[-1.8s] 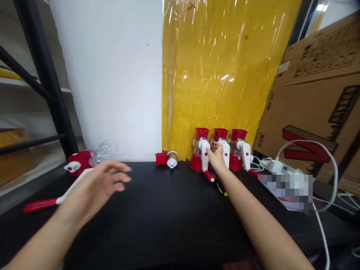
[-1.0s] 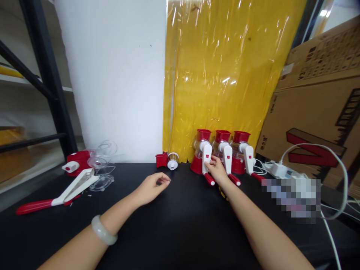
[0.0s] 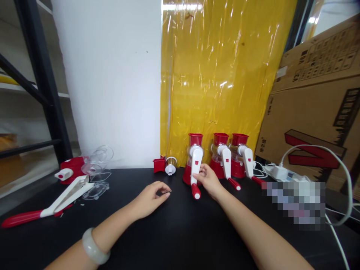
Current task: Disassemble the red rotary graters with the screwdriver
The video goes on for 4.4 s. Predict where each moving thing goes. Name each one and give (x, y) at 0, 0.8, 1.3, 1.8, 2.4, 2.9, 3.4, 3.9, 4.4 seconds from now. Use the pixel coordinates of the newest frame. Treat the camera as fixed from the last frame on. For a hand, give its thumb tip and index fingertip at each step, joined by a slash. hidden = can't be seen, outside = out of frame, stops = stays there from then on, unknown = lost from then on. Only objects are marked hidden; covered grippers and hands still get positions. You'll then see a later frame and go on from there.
red grater base with white knob: (188, 176) (181, 201) (192, 198) (193, 197) (185, 206) stops
clear plastic grater housing: (192, 151) (192, 160) (192, 168) (193, 171) (190, 169) stops
white crank with red grip: (196, 170) (175, 189) (167, 197) (164, 197) stops
red food pusher: (196, 140) (191, 147) (189, 153) (190, 155) (187, 155) (190, 155) (191, 154) (192, 134) (169, 145)
steel grater drum with white ends: hidden (194, 164) (193, 171) stops
left hand: (170, 194)/(170, 193) (174, 210)/(178, 185) (173, 214)/(176, 200) (172, 209)/(175, 203) (158, 175)/(154, 167) (160, 170)/(156, 162) (161, 161)/(150, 155) (181, 153)/(185, 136) (179, 154)/(173, 133)
right hand: (192, 175)/(197, 169) (168, 202)/(182, 183) (165, 207)/(173, 194) (166, 205)/(170, 197) (195, 141)/(196, 140) (199, 153)/(193, 153) (196, 152)/(190, 153) (195, 129)/(196, 127) (170, 148)/(168, 128)

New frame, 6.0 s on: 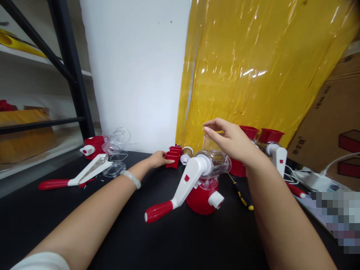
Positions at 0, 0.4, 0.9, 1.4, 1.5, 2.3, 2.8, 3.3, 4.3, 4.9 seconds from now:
red grater base with white knob: (202, 200) (202, 200) (204, 201) (192, 201) (191, 201) (191, 204) stops
clear plastic grater housing: (214, 160) (214, 160) (219, 162) (205, 164) (205, 164) stops
white crank with red grip: (182, 189) (182, 189) (179, 187) (164, 179) (165, 178) (172, 167) stops
red food pusher: (172, 160) (177, 150) stops
steel grater drum with white ends: (217, 163) (217, 163) (220, 167) (205, 167) (205, 167) (202, 171) stops
left hand: (176, 163)/(172, 160) (173, 162)/(166, 154) (206, 178)/(202, 162) (184, 177)/(192, 159) (182, 176)/(191, 158) (176, 171)/(182, 153) (175, 170)/(183, 154) (175, 171)/(181, 158) (175, 172)/(180, 158) (175, 171)/(177, 157)
right hand: (204, 130)/(203, 130) (204, 129)/(208, 134) (206, 126)/(216, 134) (200, 133)/(202, 134) (204, 128)/(206, 127) (204, 189)/(201, 179) (206, 186)/(205, 187) (207, 185)/(214, 193) stops

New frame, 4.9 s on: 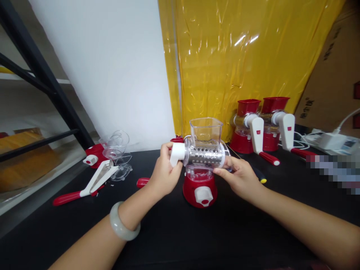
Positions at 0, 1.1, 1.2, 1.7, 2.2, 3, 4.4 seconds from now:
white crank with red grip: (175, 156) (174, 156) (174, 156) (173, 157) (169, 174) (177, 152) (136, 179)
left hand: (178, 161)/(177, 147) (177, 162)/(176, 147) (177, 162)/(178, 146) (177, 163)/(178, 149) (183, 145)/(180, 152) (182, 143)/(179, 151) (146, 136)/(151, 154)
right hand: (214, 168)/(221, 173) (214, 168)/(220, 174) (214, 168)/(220, 173) (215, 168)/(221, 174) (209, 170)/(204, 162) (209, 175)/(198, 167) (207, 172)/(203, 167)

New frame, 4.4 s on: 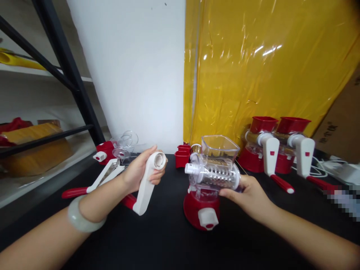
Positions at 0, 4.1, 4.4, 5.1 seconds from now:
white crank with red grip: (145, 189) (145, 201) stops
steel grater drum with white ends: (218, 175) (214, 158) stops
right hand: (216, 193)/(212, 185) (218, 146)/(215, 145) (221, 130)/(218, 132) (230, 115)/(219, 125)

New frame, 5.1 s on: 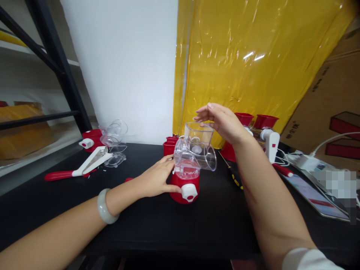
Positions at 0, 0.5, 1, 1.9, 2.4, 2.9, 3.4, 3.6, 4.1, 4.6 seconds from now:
red grater base with white knob: (185, 188) (187, 182) (189, 182) (190, 182) (190, 181) (189, 179) (190, 175) (190, 176) (190, 174) (185, 170)
clear plastic grater housing: (195, 150) (198, 148) (197, 148) (197, 147) (195, 146) (210, 139) (216, 146) (212, 150) (212, 158) (210, 163)
left hand: (183, 192)/(186, 163) (182, 184)/(179, 164) (182, 185)/(179, 169) (184, 184)/(180, 168) (184, 184)/(181, 167) (185, 189)/(188, 159) (187, 194)/(194, 165) (188, 193)/(193, 165) (189, 190)/(192, 159) (184, 188)/(186, 148)
right hand: (207, 104)/(200, 114) (194, 127)/(192, 120) (192, 140)/(188, 124) (195, 141)/(188, 123) (198, 139)/(193, 113) (211, 122)/(210, 100) (210, 134)/(212, 118) (208, 141)/(208, 124) (209, 150)/(206, 133) (208, 154)/(203, 137)

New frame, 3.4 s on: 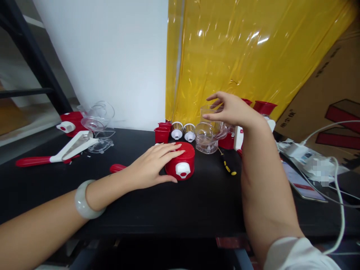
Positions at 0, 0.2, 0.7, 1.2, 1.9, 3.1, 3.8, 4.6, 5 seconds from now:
red grater base with white knob: (180, 162) (180, 163) (180, 162) (174, 157) (9, 95) (69, 106) (63, 103) stops
clear plastic grater housing: (209, 133) (205, 137) (204, 145) (202, 150) (199, 150) (197, 152) (181, 149) (188, 149) (191, 144)
left hand: (176, 182)/(184, 152) (177, 180)/(183, 153) (178, 178)/(182, 146) (173, 175)/(176, 134) (35, 110)/outside (76, 106)/(49, 89) (176, 145)/(179, 126) (162, 149)/(159, 145) (164, 149)/(159, 146)
right hand: (203, 119)/(207, 102) (201, 127)/(202, 109) (201, 137)/(200, 119) (200, 141)/(196, 123) (198, 142)/(194, 124) (195, 141)/(191, 125) (181, 144)/(175, 124) (188, 137)/(187, 120) (188, 130)/(194, 117)

